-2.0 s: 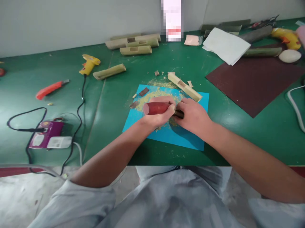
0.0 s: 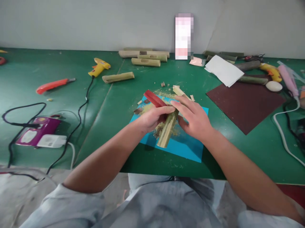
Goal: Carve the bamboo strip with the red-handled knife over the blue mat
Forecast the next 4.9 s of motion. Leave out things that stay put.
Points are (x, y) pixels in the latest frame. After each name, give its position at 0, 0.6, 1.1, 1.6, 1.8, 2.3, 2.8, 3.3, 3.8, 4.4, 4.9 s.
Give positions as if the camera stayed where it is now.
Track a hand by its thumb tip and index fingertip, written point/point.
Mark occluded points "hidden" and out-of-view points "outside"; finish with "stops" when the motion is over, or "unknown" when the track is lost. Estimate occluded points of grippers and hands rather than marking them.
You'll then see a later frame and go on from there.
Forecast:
red-handled carving knife: (156, 101) (148, 101) (141, 101) (150, 102) (148, 100) (149, 112) (151, 115) (152, 112) (151, 114) (152, 112) (148, 113)
dark green bamboo strip: (168, 127) (170, 113) (173, 114) (172, 116) (173, 118) stops
right hand: (181, 115)/(169, 103) (186, 116)/(185, 112) (186, 119)/(187, 117) (180, 122)/(185, 119) (179, 124)/(182, 120) (181, 123)/(178, 119) stops

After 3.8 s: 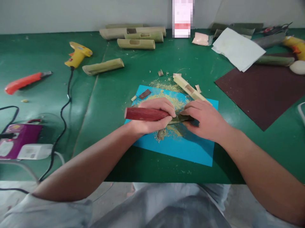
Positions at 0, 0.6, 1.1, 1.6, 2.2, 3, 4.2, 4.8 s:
red-handled carving knife: (149, 115) (149, 113) (143, 114) (136, 113) (145, 113) (148, 115) (135, 115) (148, 113)
left hand: (175, 118)/(174, 120) (179, 115)/(174, 120) (173, 114)/(168, 119) (168, 111)/(161, 117) (171, 109)/(171, 113) (173, 117)/(173, 119) (166, 113)/(164, 119) (174, 116)/(174, 118)

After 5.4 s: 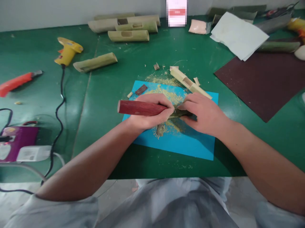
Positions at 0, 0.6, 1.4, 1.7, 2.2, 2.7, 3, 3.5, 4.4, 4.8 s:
red-handled carving knife: (144, 108) (143, 110) (132, 113) (142, 107) (145, 107) (144, 107) (137, 108) (132, 109) (140, 106) (134, 112)
left hand: (172, 109)/(172, 113) (173, 111)/(169, 115) (164, 108)/(157, 113) (173, 109)/(170, 111) (175, 109)/(172, 112) (174, 108)/(172, 112) (174, 111)/(162, 114) (166, 105)/(160, 112) (172, 107)/(163, 113) (165, 107)/(155, 113)

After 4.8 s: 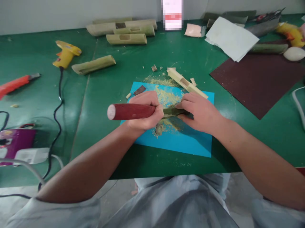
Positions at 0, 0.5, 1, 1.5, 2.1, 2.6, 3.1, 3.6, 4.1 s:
red-handled carving knife: (133, 111) (131, 112) (129, 111) (128, 109) (129, 108) (130, 107) (129, 106) (128, 105) (125, 104)
left hand: (163, 107)/(153, 113) (162, 104)/(154, 113) (161, 105)/(156, 113) (161, 103)/(155, 116) (162, 100)/(159, 112) (164, 101)/(159, 113) unknown

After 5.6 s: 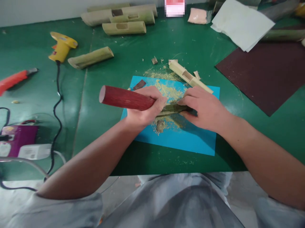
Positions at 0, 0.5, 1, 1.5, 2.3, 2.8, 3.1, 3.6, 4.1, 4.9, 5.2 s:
red-handled carving knife: (129, 99) (126, 102) (128, 102) (123, 99) (125, 102) (125, 101) (129, 102) (126, 101) (126, 100) (143, 103) (143, 102)
dark green bamboo strip: (173, 110) (172, 110) (173, 109) (171, 110) (172, 110) (172, 110) (173, 110) (172, 110) (172, 110) (179, 110) (179, 109)
left hand: (166, 97)/(163, 108) (164, 97)/(159, 108) (166, 98)/(162, 110) (161, 96)/(154, 109) (162, 97)/(156, 110) (164, 98)/(159, 110) (167, 100)/(161, 109) (165, 97)/(159, 110) (164, 97)/(157, 110) (178, 108)/(174, 106) (178, 108)/(175, 106)

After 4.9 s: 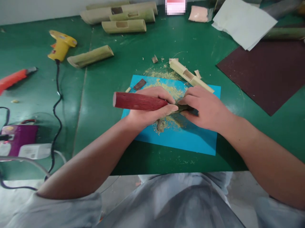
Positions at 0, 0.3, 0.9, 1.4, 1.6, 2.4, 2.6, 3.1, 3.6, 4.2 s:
red-handled carving knife: (143, 102) (143, 102) (143, 101) (137, 104) (135, 105) (141, 99) (143, 101) (141, 104) stops
left hand: (179, 107)/(174, 106) (179, 108)/(175, 106) (179, 107)/(174, 107) (178, 106)/(167, 112) (175, 104)/(162, 110) (170, 103)/(172, 98) (170, 105)/(172, 97) (168, 104)/(170, 103) (171, 103)/(172, 105) (171, 103)/(172, 105)

